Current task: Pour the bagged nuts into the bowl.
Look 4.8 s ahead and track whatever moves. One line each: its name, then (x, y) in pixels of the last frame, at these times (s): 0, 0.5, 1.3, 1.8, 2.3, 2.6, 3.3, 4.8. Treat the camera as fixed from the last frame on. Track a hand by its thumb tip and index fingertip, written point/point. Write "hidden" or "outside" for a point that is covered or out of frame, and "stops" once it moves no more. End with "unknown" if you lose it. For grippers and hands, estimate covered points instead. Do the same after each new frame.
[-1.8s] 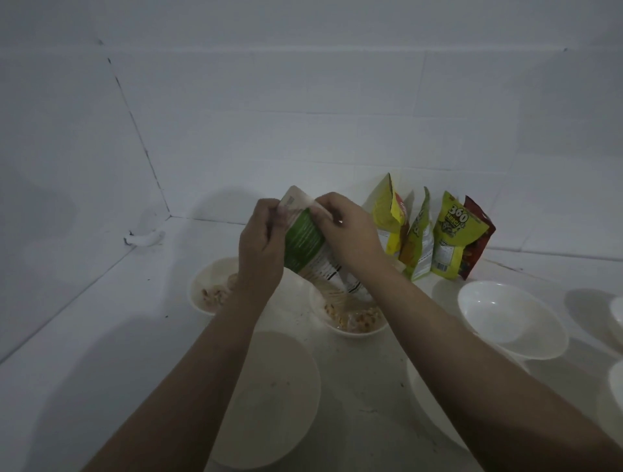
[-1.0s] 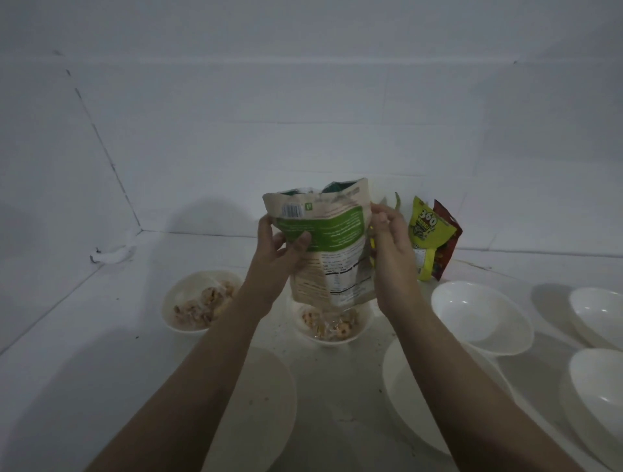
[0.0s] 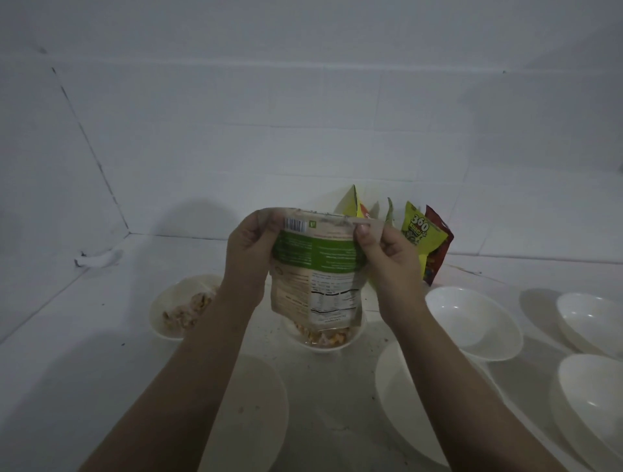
beige and green nut pouch: (318, 268) (327, 267) (326, 249) (296, 223) (293, 224) (317, 223) outside hidden
left hand: (279, 216)/(291, 222) (304, 259)/(307, 249) (294, 267)/(297, 256) (268, 227)/(272, 222) (264, 247)/(266, 236) (279, 246)/(286, 234) (486, 360)/(507, 351) outside
right hand: (360, 231)/(349, 231) (355, 219)/(349, 213) (365, 204)/(349, 215) (330, 274)/(325, 261) (355, 254)/(348, 256) (370, 272)/(378, 240) outside unknown

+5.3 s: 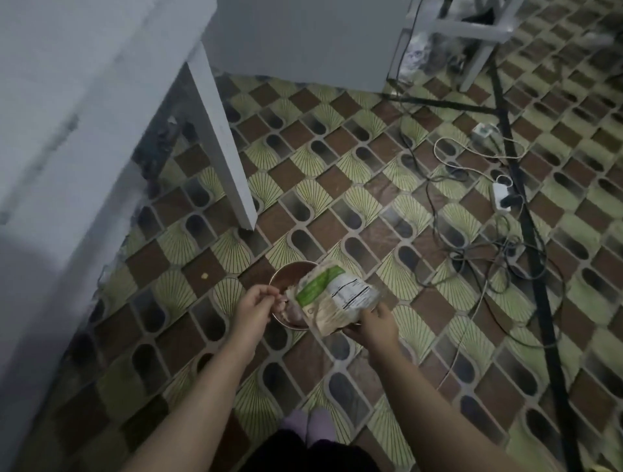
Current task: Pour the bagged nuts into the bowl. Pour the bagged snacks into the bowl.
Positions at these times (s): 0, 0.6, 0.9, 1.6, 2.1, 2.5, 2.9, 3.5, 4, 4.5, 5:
beige and green nut pouch: (331, 296) (305, 299) (305, 299) hidden hidden hidden hidden hidden hidden hidden hidden
left hand: (272, 298)/(280, 295) (283, 286)/(288, 284) (284, 253)/(292, 251) unknown
right hand: (362, 314)/(361, 306) (332, 296)/(329, 292) (339, 248)/(327, 249) unknown

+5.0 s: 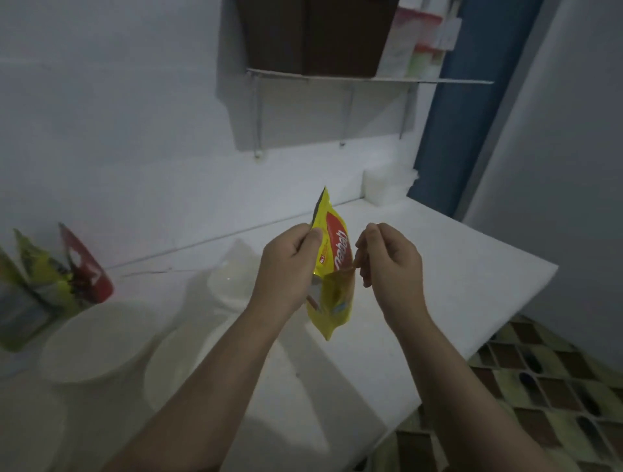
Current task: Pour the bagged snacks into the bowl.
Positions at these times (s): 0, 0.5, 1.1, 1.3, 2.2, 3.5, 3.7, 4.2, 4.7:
yellow Nabati snack pouch: (331, 268) (359, 304) (367, 311) (367, 312) (373, 273) (322, 258) (298, 250) (145, 259) (8, 299)
left hand: (317, 227)/(307, 256) (379, 249)/(368, 272) (382, 256)/(391, 270) (376, 253)/(386, 265) (372, 234)/(346, 257) (292, 265)/(309, 265) (261, 256)/(279, 252) (48, 266)/(86, 255) outside
right hand: (376, 228)/(361, 253) (391, 258)/(386, 281) (384, 247)/(387, 272) (382, 245)/(382, 272) (423, 238)/(425, 255) (399, 227)/(403, 250) (382, 223)/(387, 244) (180, 224)/(192, 248) outside

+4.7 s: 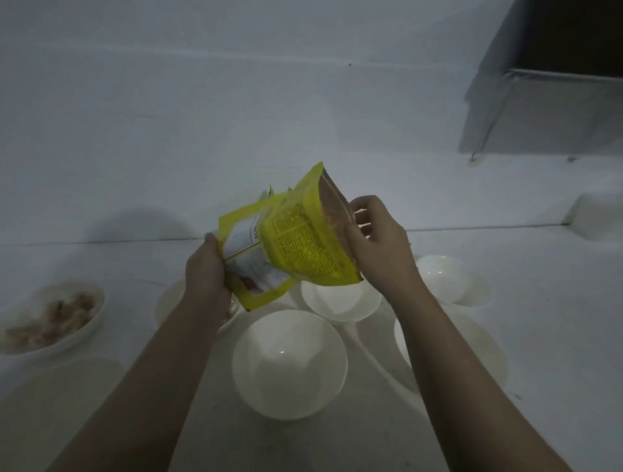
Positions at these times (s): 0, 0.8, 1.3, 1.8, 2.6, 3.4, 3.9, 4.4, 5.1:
yellow Nabati snack pouch: (287, 241) (284, 247) (289, 246) (290, 245) (287, 244) (280, 237) (322, 237) (422, 238) (436, 240)
left hand: (213, 233)/(233, 237) (219, 223)/(231, 238) (230, 216)/(237, 235) (228, 214)/(236, 234) (223, 211)/(231, 233) (209, 215)/(224, 234) (247, 220)/(265, 237) (359, 220)/(368, 227) (397, 206)/(408, 218)
right hand: (347, 214)/(343, 215) (346, 218)/(340, 219) (355, 227)/(350, 226) (355, 230)/(347, 226) (353, 231)/(347, 230) (348, 209)/(339, 203) (386, 200)/(374, 195) (483, 206)/(471, 200) (477, 227)/(467, 227)

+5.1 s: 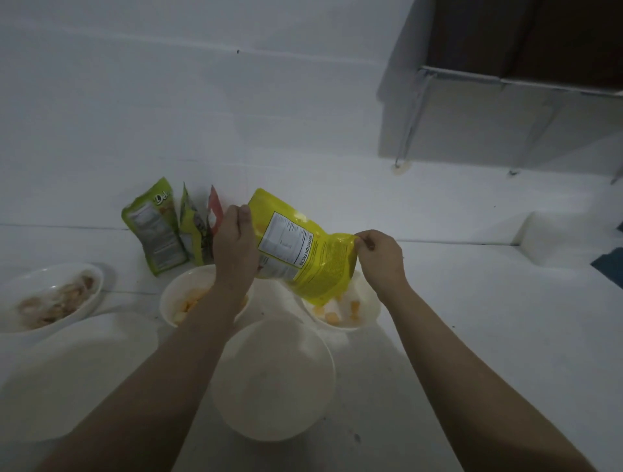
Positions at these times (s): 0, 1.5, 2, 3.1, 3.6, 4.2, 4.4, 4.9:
yellow Nabati snack pouch: (302, 249) (299, 236) (320, 245) (346, 237) (358, 228) (364, 246) (362, 240) (357, 241)
left hand: (242, 207)/(255, 222) (237, 191)/(247, 208) (277, 199)/(279, 221) (329, 223)/(315, 209) (339, 211)/(329, 197) (343, 205)/(343, 200) (337, 198)/(342, 197) (341, 195)/(342, 195)
right hand: (362, 239)/(354, 238) (362, 228)/(353, 226) (322, 202)/(317, 204) (391, 202)/(383, 203) (406, 194)/(398, 193) (415, 208)/(405, 216) (413, 202)/(404, 194) (391, 215)/(388, 214)

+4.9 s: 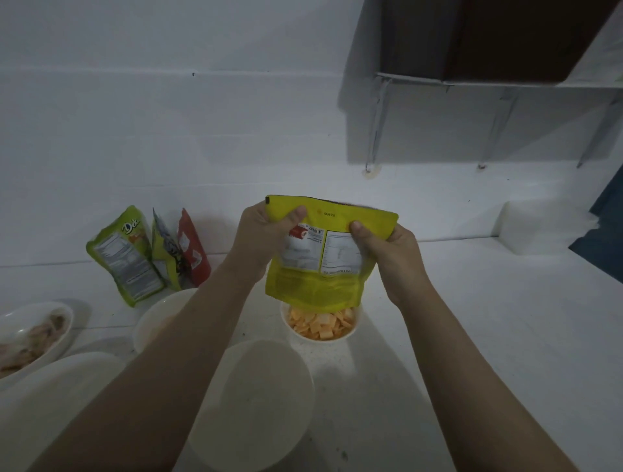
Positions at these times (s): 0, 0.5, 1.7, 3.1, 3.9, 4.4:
yellow Nabati snack pouch: (324, 253) (339, 239) (314, 239) outside outside outside
left hand: (303, 208)/(305, 209) (313, 258)/(317, 241) (272, 204)/(285, 201) (553, 454)/(565, 455) outside outside
right hand: (355, 224)/(353, 223) (371, 205)/(370, 207) (344, 272)/(343, 266) outside outside outside

